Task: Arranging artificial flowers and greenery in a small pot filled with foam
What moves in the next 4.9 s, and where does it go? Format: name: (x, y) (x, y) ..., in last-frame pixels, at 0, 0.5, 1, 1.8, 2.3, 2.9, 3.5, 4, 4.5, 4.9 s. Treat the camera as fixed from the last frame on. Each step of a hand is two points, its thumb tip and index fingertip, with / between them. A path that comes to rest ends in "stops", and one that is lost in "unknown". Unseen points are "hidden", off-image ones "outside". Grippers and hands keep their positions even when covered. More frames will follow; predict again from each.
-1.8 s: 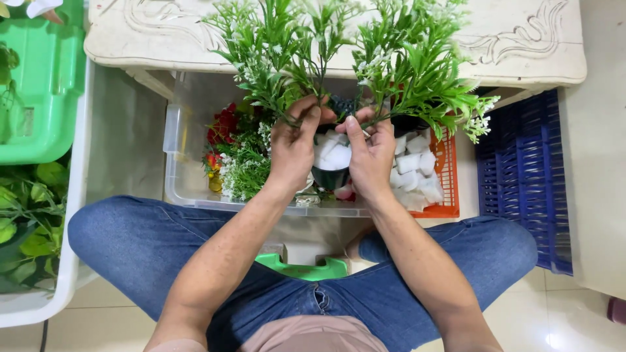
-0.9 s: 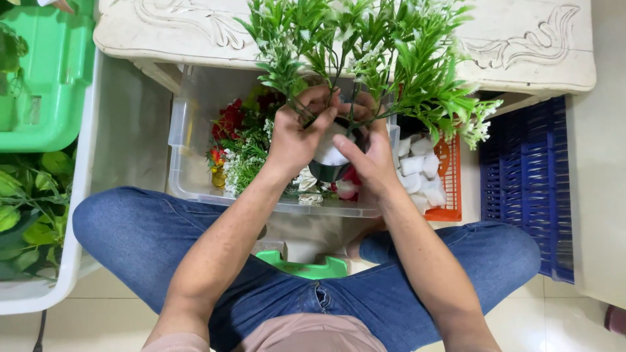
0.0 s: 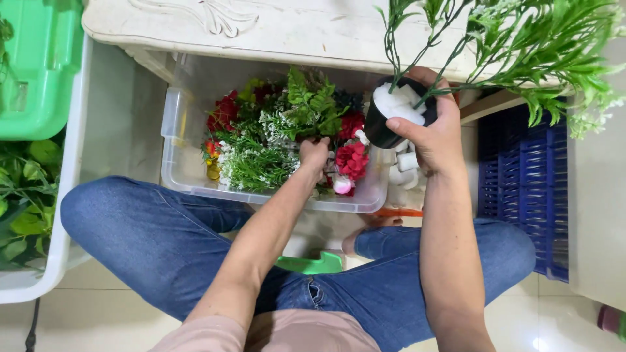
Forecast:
small black pot with foam and greenery: (398, 110) (407, 107) (406, 105) (391, 106) (365, 112) (350, 117) (330, 126) (331, 127) (327, 129) (327, 132)
green sprig with tiny white flowers: (280, 131) (290, 117) (280, 102) outside (292, 8) (232, 6) (302, 25) (302, 26) (295, 26) (300, 24)
left hand: (327, 138)/(316, 139) (312, 135)/(303, 139) (291, 157)/(268, 144) (289, 62)/(288, 34) (289, 72)/(302, 59) (296, 72)/(299, 52) (313, 85)/(307, 61) (314, 85)/(311, 64) (309, 81)/(302, 55) (312, 77)/(303, 54)
right hand: (389, 120)/(413, 73) (390, 121)/(421, 73) (391, 116)/(421, 71) (370, 118)/(400, 79) (341, 119)/(371, 93) (329, 134)/(362, 98) (306, 149)/(341, 100) (308, 149)/(344, 102) (308, 147)/(343, 105) (300, 145)/(342, 112)

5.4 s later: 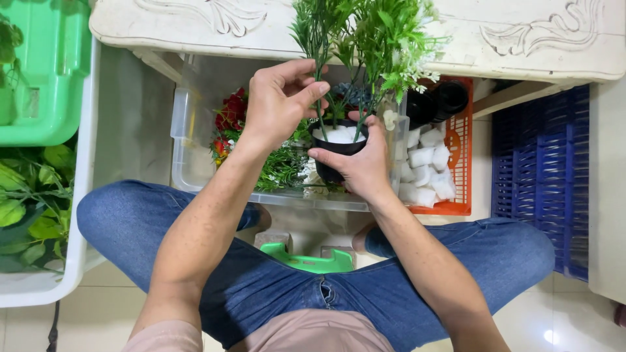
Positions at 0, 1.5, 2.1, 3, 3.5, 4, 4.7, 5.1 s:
small black pot with foam and greenery: (338, 144) (360, 129) (363, 128) (356, 125) (361, 120) (356, 129) (350, 135) (347, 135)
green sprig with tiny white flowers: (318, 29) outside outside outside (333, 1) (331, 25) (300, 40) (299, 42)
left hand: (326, 86)/(316, 61) (352, 89)/(357, 77) (342, 93)/(344, 85) (336, 85)/(335, 91) (343, 92)/(339, 95) (354, 109)/(351, 82) (353, 107)/(349, 88) (352, 101)/(350, 89)
right hand: (313, 149)/(352, 118) (322, 131)/(368, 108) (322, 126)/(370, 104) (318, 140)/(362, 109) (328, 135)/(375, 106) (320, 148)/(352, 113) (381, 102)/(377, 93) (372, 103)/(377, 87)

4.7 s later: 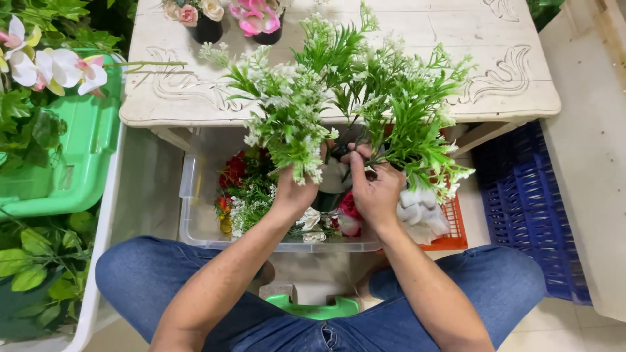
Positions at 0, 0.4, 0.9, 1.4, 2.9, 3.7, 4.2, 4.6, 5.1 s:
green sprig with tiny white flowers: (284, 112) (282, 114) (289, 123) (273, 123) (244, 135) (221, 143) (238, 135) (250, 124) (263, 121)
left hand: (331, 159)/(327, 144) (330, 154)/(328, 145) (324, 152)/(324, 147) (322, 149)/(325, 149) (292, 141)/(325, 154) (271, 138)/(315, 140) (303, 169)/(314, 146) (297, 145)/(320, 149) (306, 150)/(316, 136)
right hand: (353, 153)/(349, 146) (347, 155)/(350, 141) (346, 157)/(354, 170) (368, 151)/(364, 157) (344, 164)/(340, 151) (348, 161)/(342, 150) (354, 160)/(349, 152) (355, 161)/(351, 145) (350, 163)/(345, 146)

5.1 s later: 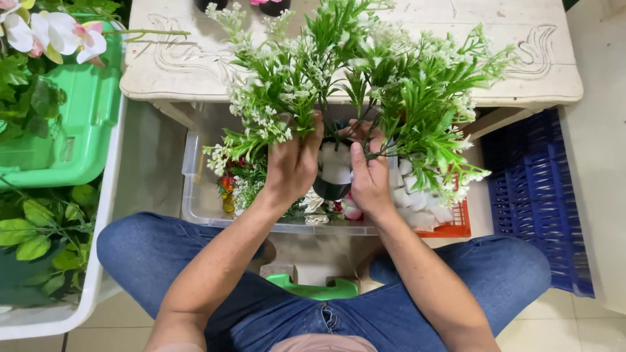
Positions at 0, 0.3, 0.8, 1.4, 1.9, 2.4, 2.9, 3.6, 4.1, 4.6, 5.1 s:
small black pot with foam and greenery: (335, 167) (338, 166) (339, 171) (343, 175) (344, 176) (358, 164) (351, 170) (340, 171) (342, 173) (338, 181) (342, 184)
green sprig with tiny white flowers: (267, 96) (265, 103) (267, 102) (268, 94) (216, 96) (292, 105) (295, 122) (300, 122) (287, 118) (288, 124) (298, 130)
left hand: (312, 128)/(322, 115) (320, 138)/(332, 126) (320, 125)/(327, 139) (319, 122)/(326, 157) (285, 104)/(305, 131) (325, 142)/(317, 149) (333, 149)/(332, 158) (341, 160)/(327, 158) (341, 176)/(320, 162) (333, 183)/(326, 173) (338, 192)/(332, 181)
right hand: (357, 144)/(352, 127) (364, 137)/(364, 117) (356, 138)/(352, 120) (331, 196)/(349, 124) (330, 198)/(346, 132) (348, 197)/(373, 131) (345, 202)/(369, 142) (340, 170)/(350, 137) (349, 173)/(357, 142) (341, 171)/(343, 145) (321, 186)/(336, 151)

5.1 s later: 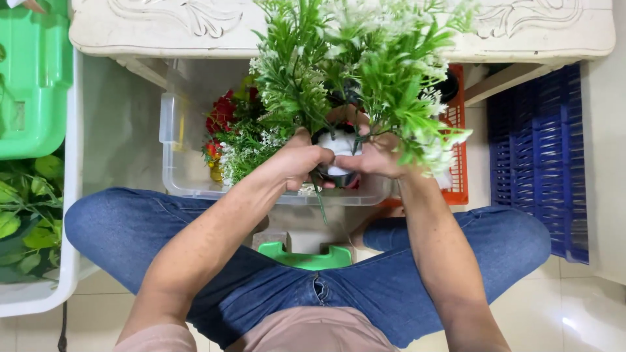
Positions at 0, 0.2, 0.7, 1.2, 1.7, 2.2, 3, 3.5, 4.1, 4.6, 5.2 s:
small black pot with foam and greenery: (338, 153) (337, 157) (338, 131) (358, 117) (341, 125) (332, 130) (331, 130) (331, 131) (334, 130) (338, 131) (338, 127)
green sprig with tiny white flowers: (289, 90) (287, 89) (274, 68) (225, 10) (146, 38) (178, 31) (270, 15) (277, 1) (259, 8) (287, 30) (267, 41)
left hand: (334, 161)/(327, 149) (330, 159)/(327, 151) (315, 122)/(308, 117) (256, 74)/(277, 80) (260, 85)/(259, 60) (272, 78)/(276, 66) (284, 81)/(285, 73) (283, 80)/(283, 71) (288, 85)/(291, 78) (310, 93)/(308, 112) (305, 109)/(309, 114)
right hand: (315, 155)/(332, 115) (313, 159)/(333, 109) (335, 175)/(337, 84) (342, 147)/(372, 75) (323, 149)/(342, 93) (316, 155)/(336, 95) (317, 160)/(339, 95) stops

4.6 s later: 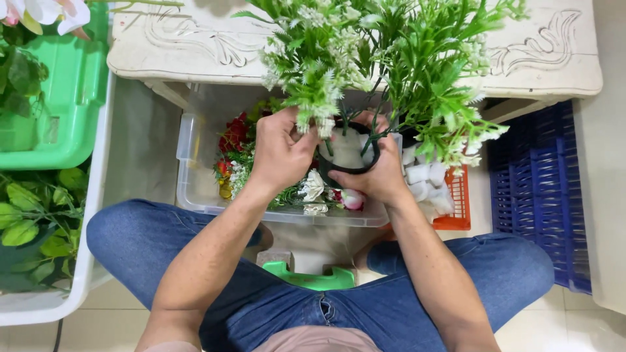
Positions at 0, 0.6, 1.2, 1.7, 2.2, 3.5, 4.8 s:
small black pot with foam and greenery: (347, 153) (348, 149) (351, 146) (337, 158) stops
green sprig with tiny white flowers: (308, 64) (288, 71) (285, 78) (254, 89) (253, 94) (259, 78) (275, 46)
left hand: (325, 118)/(323, 134) (318, 132)/(322, 136) (325, 136)/(328, 128) (335, 131)/(328, 111) (327, 116)/(335, 121) (339, 125)/(338, 134) (310, 115)/(293, 108)
right hand: (331, 175)/(357, 119) (329, 177)/(354, 120) (335, 174)/(361, 116) (321, 159)/(338, 128) (346, 139)/(339, 126) (315, 180)/(343, 115) (323, 181)/(346, 129)

